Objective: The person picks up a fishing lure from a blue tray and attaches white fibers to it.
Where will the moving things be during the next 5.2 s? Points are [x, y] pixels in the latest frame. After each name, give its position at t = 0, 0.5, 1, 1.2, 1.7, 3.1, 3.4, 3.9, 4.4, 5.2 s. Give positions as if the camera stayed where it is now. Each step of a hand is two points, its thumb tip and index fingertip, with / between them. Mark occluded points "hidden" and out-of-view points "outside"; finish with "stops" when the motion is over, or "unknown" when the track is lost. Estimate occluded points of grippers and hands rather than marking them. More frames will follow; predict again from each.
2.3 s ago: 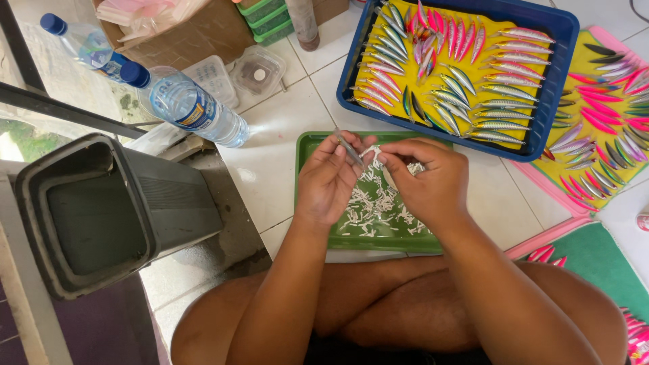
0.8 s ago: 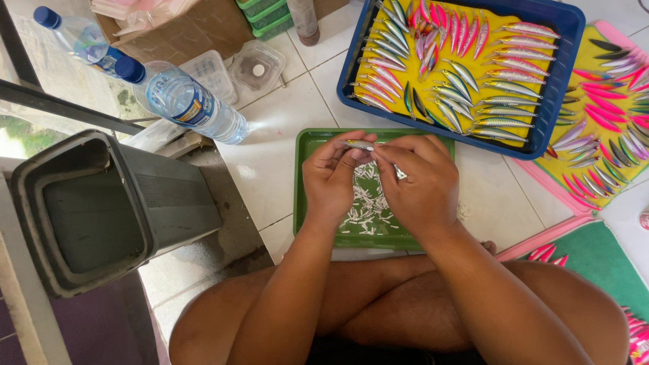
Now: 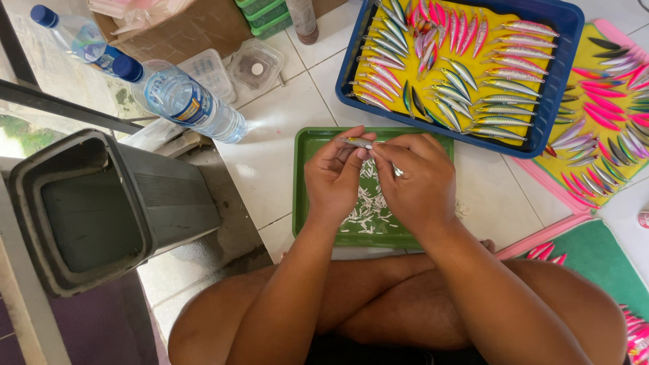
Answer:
left hand: [364, 150]/[361, 128] [366, 151]/[360, 128] [362, 150]/[357, 130] [360, 150]/[355, 128] [360, 150]/[355, 130] [362, 151]/[364, 126] [362, 152]/[369, 127] [359, 151]/[366, 126] [358, 149]/[359, 126] [371, 163]/[356, 141]
right hand: [378, 146]/[374, 149] [376, 148]/[373, 149] [373, 148]/[369, 149] [371, 146]/[369, 146] [371, 147]/[367, 149] [369, 155]/[371, 156] [369, 156]/[371, 158] [369, 156]/[370, 154] [365, 157]/[367, 151] [384, 142]/[380, 137]

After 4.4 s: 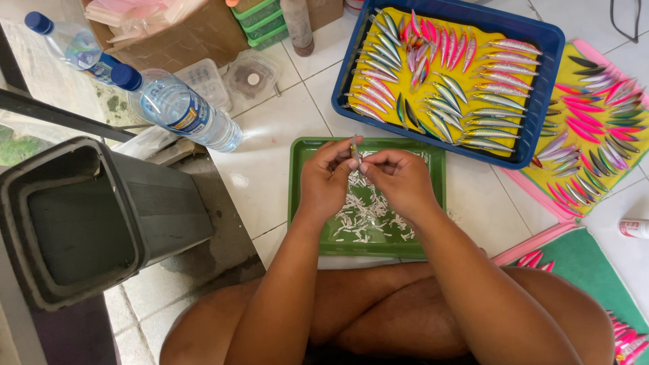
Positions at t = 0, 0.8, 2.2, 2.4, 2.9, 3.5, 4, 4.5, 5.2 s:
silver fishing lure with dark back: [355, 155] [361, 157] [404, 91] stops
pink and white fishing lure: hidden hidden [420, 70] [419, 68] [397, 113] [359, 187] [312, 171] [305, 202] [321, 204]
left hand: [355, 159]/[356, 136] [367, 172]/[352, 151] [365, 184]/[361, 163] [364, 184]/[361, 163] [364, 167]/[358, 142] [355, 179]/[363, 182] [314, 173]/[318, 173] [300, 185]/[310, 184] [307, 191]/[315, 185]
right hand: [361, 167]/[363, 161] [380, 152]/[376, 148] [419, 83]/[423, 81] [421, 82]/[421, 82] [423, 102]/[419, 97] [367, 171]/[366, 167] [367, 213]/[360, 217] [368, 219]/[368, 220] [376, 200]/[369, 195]

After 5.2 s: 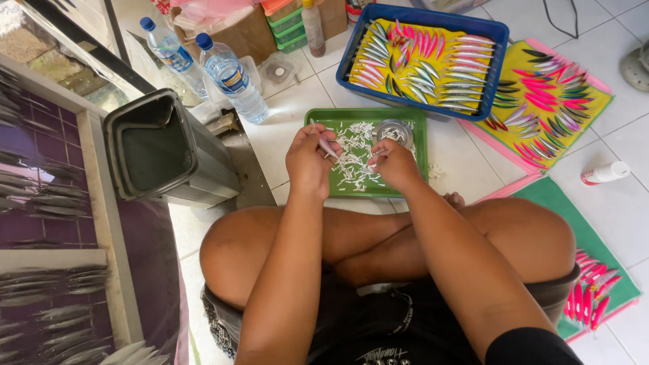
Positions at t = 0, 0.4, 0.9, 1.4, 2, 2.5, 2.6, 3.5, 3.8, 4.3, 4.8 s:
pink and white fishing lure: [327, 147] [330, 151] [346, 166] [361, 173] [362, 172] [363, 174] [362, 174] [367, 175] [349, 165] stops
left hand: [314, 134]/[322, 129] [322, 138]/[331, 140] [371, 169]/[369, 157] [395, 168]/[394, 161] [393, 172]/[390, 167] [392, 171]/[390, 167] [390, 170]/[390, 166] [398, 175]/[394, 170] [377, 157]/[374, 152] [377, 155]/[374, 151] [374, 151]/[370, 147]
right hand: [377, 158]/[371, 153] [372, 144]/[370, 138] [404, 155]/[403, 149] [395, 167]/[390, 163] [397, 169]/[391, 162] [402, 168]/[390, 171] [402, 167]/[390, 170] [404, 172]/[397, 171] [422, 157]/[419, 153] [414, 152]/[413, 150] [412, 154]/[413, 154]

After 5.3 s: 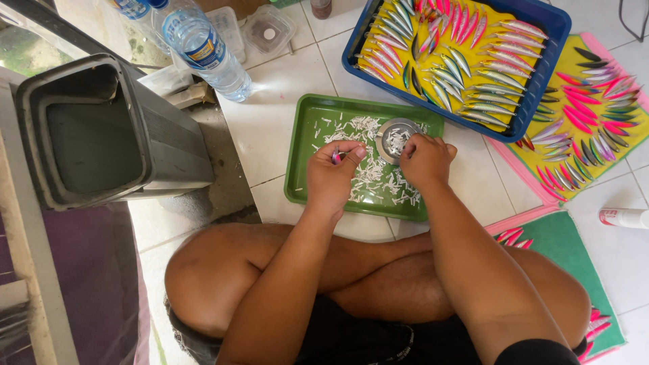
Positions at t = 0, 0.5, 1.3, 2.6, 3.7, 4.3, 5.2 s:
small white fiber piece: hidden hidden hidden hidden hidden [364, 149] [367, 163]
left hand: [365, 149]/[362, 144] [359, 144]/[357, 139] [359, 144]/[357, 140] [357, 144]/[357, 139] [359, 149]/[358, 145] [364, 151]/[361, 145] [370, 164]/[367, 158]
right hand: [406, 154]/[408, 155] [403, 157]/[400, 152] [411, 147]/[400, 146] [406, 147]/[401, 144] [422, 107]/[402, 118] [376, 148]/[367, 153] [373, 168]/[368, 163]

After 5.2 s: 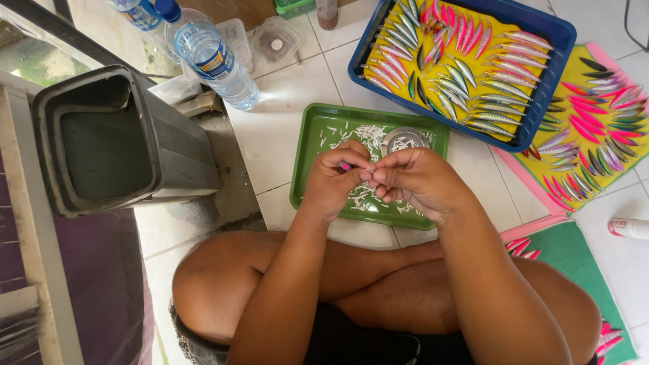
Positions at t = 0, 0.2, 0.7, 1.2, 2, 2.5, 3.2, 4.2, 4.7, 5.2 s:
pink and white fishing lure: [346, 166] [347, 168] [347, 170] [345, 168] [339, 160] [335, 161] [343, 152] [348, 141] stops
small white fiber piece: [371, 172] [373, 173] [375, 178] [374, 176] [376, 150] [369, 152] [378, 146] [363, 149] hidden hidden
left hand: [374, 174]/[372, 167] [376, 178]/[374, 171] [380, 184]/[376, 174] [380, 180]/[377, 172] [374, 160]/[369, 146] [372, 154]/[368, 149] [345, 158]/[354, 112] [348, 143]/[340, 125] [359, 148]/[350, 128] [361, 148]/[352, 130]
right hand: [377, 177]/[373, 172] [376, 180]/[372, 174] [377, 183]/[372, 179] [379, 178]/[373, 176] [381, 152]/[382, 146] [373, 155]/[375, 151] [382, 147]/[381, 144] [368, 147]/[366, 146] stops

